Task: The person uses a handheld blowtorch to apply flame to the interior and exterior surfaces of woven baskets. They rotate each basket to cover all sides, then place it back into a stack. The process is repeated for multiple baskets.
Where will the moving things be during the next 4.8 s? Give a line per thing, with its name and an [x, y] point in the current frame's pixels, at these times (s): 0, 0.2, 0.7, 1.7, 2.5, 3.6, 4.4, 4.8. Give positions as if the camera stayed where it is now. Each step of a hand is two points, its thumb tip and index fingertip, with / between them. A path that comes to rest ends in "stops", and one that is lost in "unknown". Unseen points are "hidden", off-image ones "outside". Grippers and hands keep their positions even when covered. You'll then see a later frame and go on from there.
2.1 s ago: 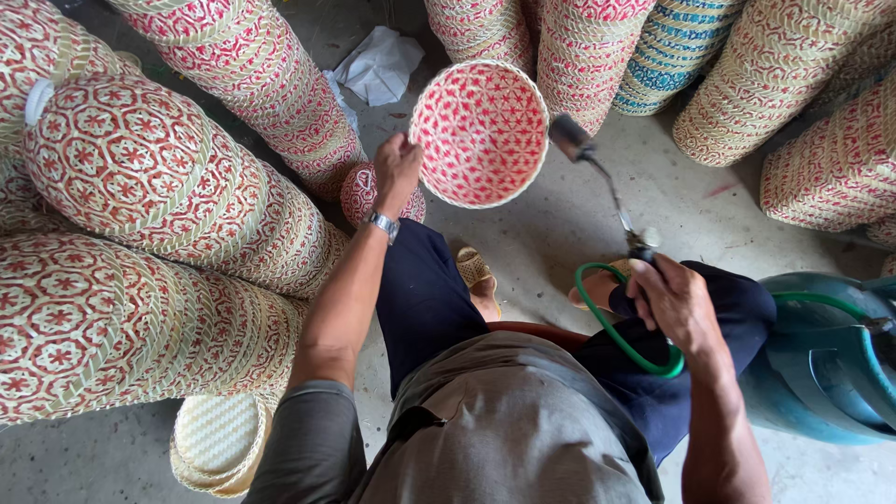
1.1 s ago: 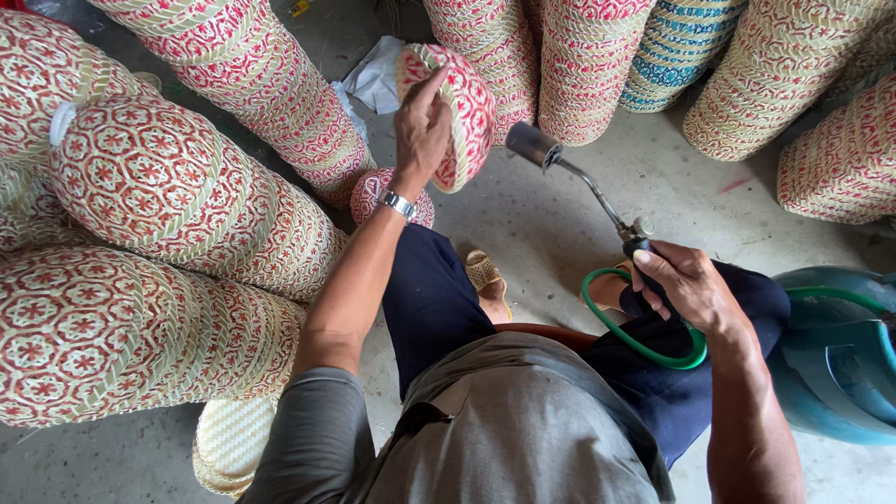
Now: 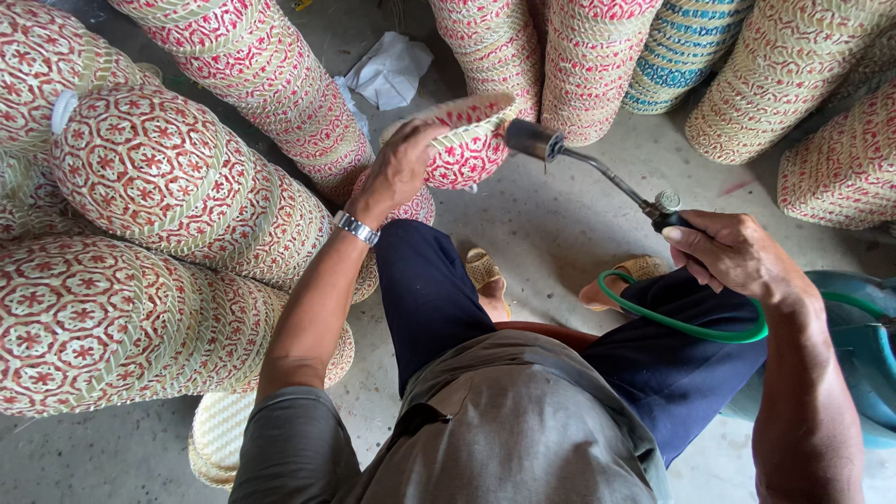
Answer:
gas blowtorch with green hose: [637, 199] [657, 186] [664, 202] [613, 226] [620, 201] [626, 190] [623, 163] [613, 164]
pink patterned woven basket: [455, 144] [470, 165] [456, 146] [446, 112] [455, 120] [462, 126] [358, 154] [358, 186]
left hand: [430, 149]/[443, 129] [417, 151]/[426, 132] [376, 136]/[395, 127] [383, 149]/[398, 131] [403, 138]/[410, 129] [398, 138]/[404, 129] [323, 181]/[320, 171] [332, 212]/[331, 206]
right hand: [668, 229]/[683, 259] [685, 221]/[700, 253] [697, 236]/[705, 262] [643, 260]/[654, 289] [649, 236]/[654, 266] [656, 226]/[663, 259] [642, 204]/[639, 227] [630, 206]/[629, 216]

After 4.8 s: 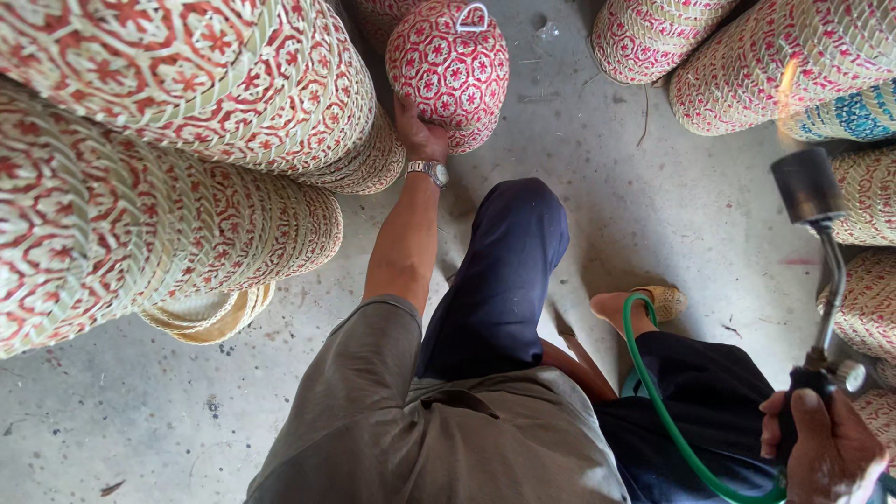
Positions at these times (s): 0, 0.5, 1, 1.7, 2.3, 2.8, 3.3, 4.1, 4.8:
gas blowtorch with green hose: [826, 325] [830, 325] [863, 339] outside outside outside outside outside outside
pink patterned woven basket: [448, 67] [445, 82] [451, 90] stops
tall stack of pink woven baskets: [777, 63] [777, 63] [777, 63] [777, 63] [777, 63] [815, 35] [813, 57] [642, 178] [630, 178]
left hand: [402, 92]/[401, 76] [407, 118]/[401, 112] [467, 137]/[428, 86] [454, 244]/[452, 230] [725, 180]/[738, 117] outside outside [592, 263]/[592, 242] [561, 255]/[543, 206]
right hand: [806, 395]/[787, 394] [803, 382]/[792, 380] [826, 389]/[807, 386] [864, 411]/[868, 398] outside outside outside outside outside

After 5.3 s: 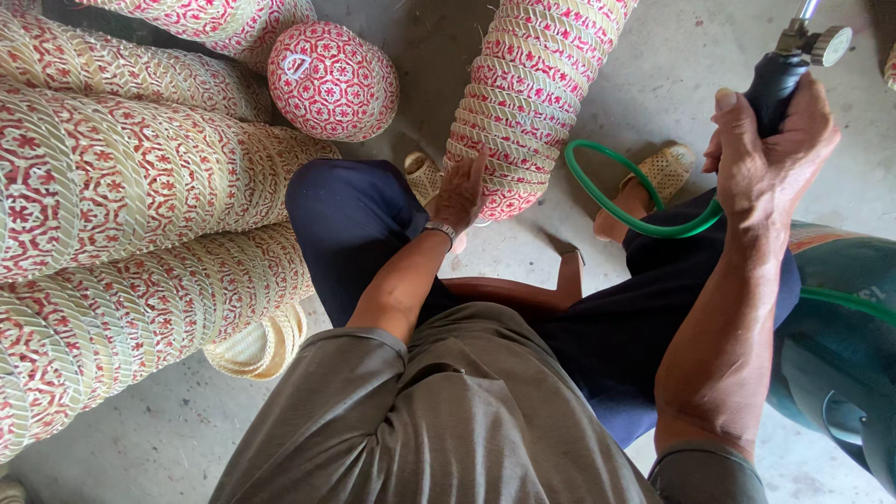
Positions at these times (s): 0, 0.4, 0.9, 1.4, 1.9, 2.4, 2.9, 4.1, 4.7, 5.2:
gas blowtorch with green hose: [801, 22] [804, 23] [817, 20] [823, 33] [743, 131] [546, 257] [558, 275] [525, 286] [527, 277] [504, 262]
pink patterned woven basket: hidden hidden [511, 140] [478, 185] [408, 114] [302, 140] [251, 139] [252, 49] [249, 99] [314, 136]
tall stack of pink woven baskets: [532, 91] [548, 90] [559, 30] stops
short stack of pink woven baskets: hidden hidden [510, 214] [532, 232] [489, 270] stops
few nested pink woven baskets: hidden hidden [512, 170] [500, 207] [391, 246] stops
left hand: [487, 196]/[483, 148] [513, 165]/[504, 120] [518, 165]/[507, 110] [493, 200]/[478, 200] [416, 193]/[412, 181] [215, 151]/[242, 151] [120, 170]/[154, 156] [162, 134]/[189, 82] [164, 147]/[211, 158] [263, 169]/[294, 167]
right hand: [728, 88]/[744, 104] [729, 101]/[747, 112] [737, 105]/[754, 114] [742, 128]/[760, 138] [705, 197]/[695, 220] [578, 315]/[602, 325] [587, 339]/[613, 351] [554, 337]/[577, 348] [560, 329]/[578, 342] [537, 320]/[562, 312]

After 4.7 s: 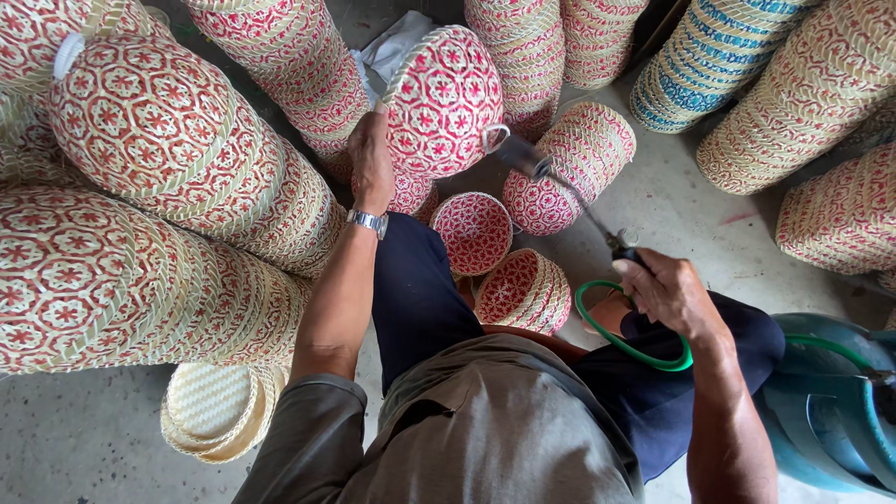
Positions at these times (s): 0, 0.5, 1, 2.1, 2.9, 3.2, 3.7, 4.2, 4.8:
gas blowtorch with green hose: [602, 230] [599, 202] [580, 242] [630, 196] [623, 142] [643, 146] [630, 163] [570, 216] [579, 225]
pink patterned woven basket: [442, 102] [474, 131] [459, 125] [440, 81] [506, 129] [543, 164] [553, 239] [525, 162] [470, 125]
left hand: [378, 110]/[387, 134] [433, 141]/[445, 151] [408, 138]/[417, 130] [444, 166]/[461, 153] [503, 212]/[514, 201] [550, 247]/[564, 225] [497, 207]/[483, 207] [472, 204]/[477, 191] [449, 192]/[429, 173]
right hand: [624, 264]/[632, 285] [620, 238]/[629, 245] [600, 273]/[614, 285] [647, 232]/[655, 247] [606, 193]/[621, 203] [601, 193]/[624, 202] [619, 214]/[644, 205] [583, 260]/[592, 251] [592, 273]/[608, 274]

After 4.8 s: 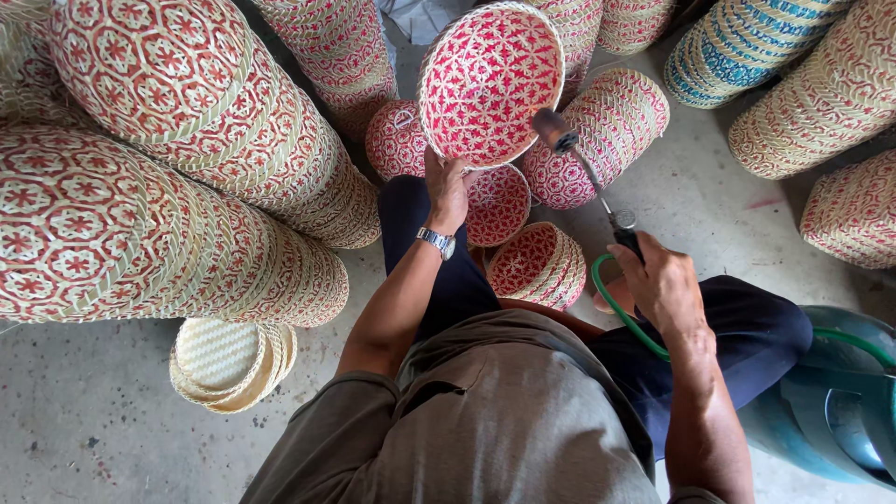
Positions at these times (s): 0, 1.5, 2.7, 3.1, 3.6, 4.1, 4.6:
gas blowtorch with green hose: [603, 200] [587, 190] [612, 177] [639, 194] [663, 228] [638, 203] [670, 170]
pink patterned woven basket: [491, 85] [539, 124] [533, 131] [527, 120] [490, 103] [481, 87] [489, 107]
left hand: [464, 158]/[444, 136] [493, 170]/[491, 158] [478, 108]/[467, 128] [472, 101]/[467, 101] [473, 42]/[482, 12] [487, 77]/[471, 30] [441, 77]/[443, 58]
right hand: [613, 251]/[630, 253] [602, 229]/[610, 227] [630, 223]/[633, 245] [646, 243]/[644, 262] [680, 271]/[673, 298] [656, 243]/[656, 272] [687, 208]/[687, 239]

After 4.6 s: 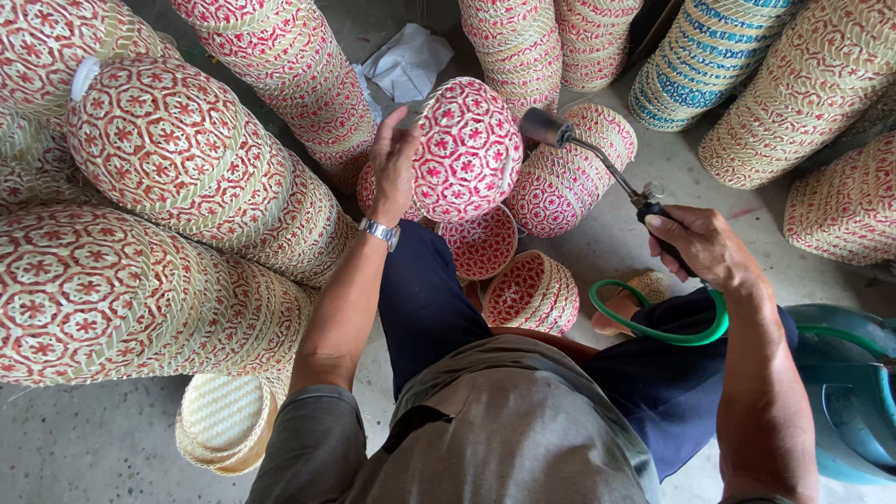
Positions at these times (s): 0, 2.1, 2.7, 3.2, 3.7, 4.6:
gas blowtorch with green hose: [627, 188] [631, 173] [672, 180] [660, 193] [648, 209] [601, 206]
pink patterned woven basket: [462, 150] [385, 174] [378, 179] stops
short stack of pink woven baskets: [532, 294] [532, 294] [524, 291] [527, 298] [511, 264] [540, 251]
pink patterned woven basket: hidden hidden hidden [516, 279] [495, 256] [515, 249]
left hand: [412, 130]/[413, 113] [392, 165]/[385, 162] [520, 266]/[507, 277] [547, 288]/[537, 296] [528, 268]/[529, 274] [552, 258]/[541, 269]
right hand: [649, 220]/[655, 249] [638, 210]/[633, 220] [660, 221]/[657, 216] [648, 234]/[652, 238] [632, 253]/[640, 261] [566, 242]/[606, 248]

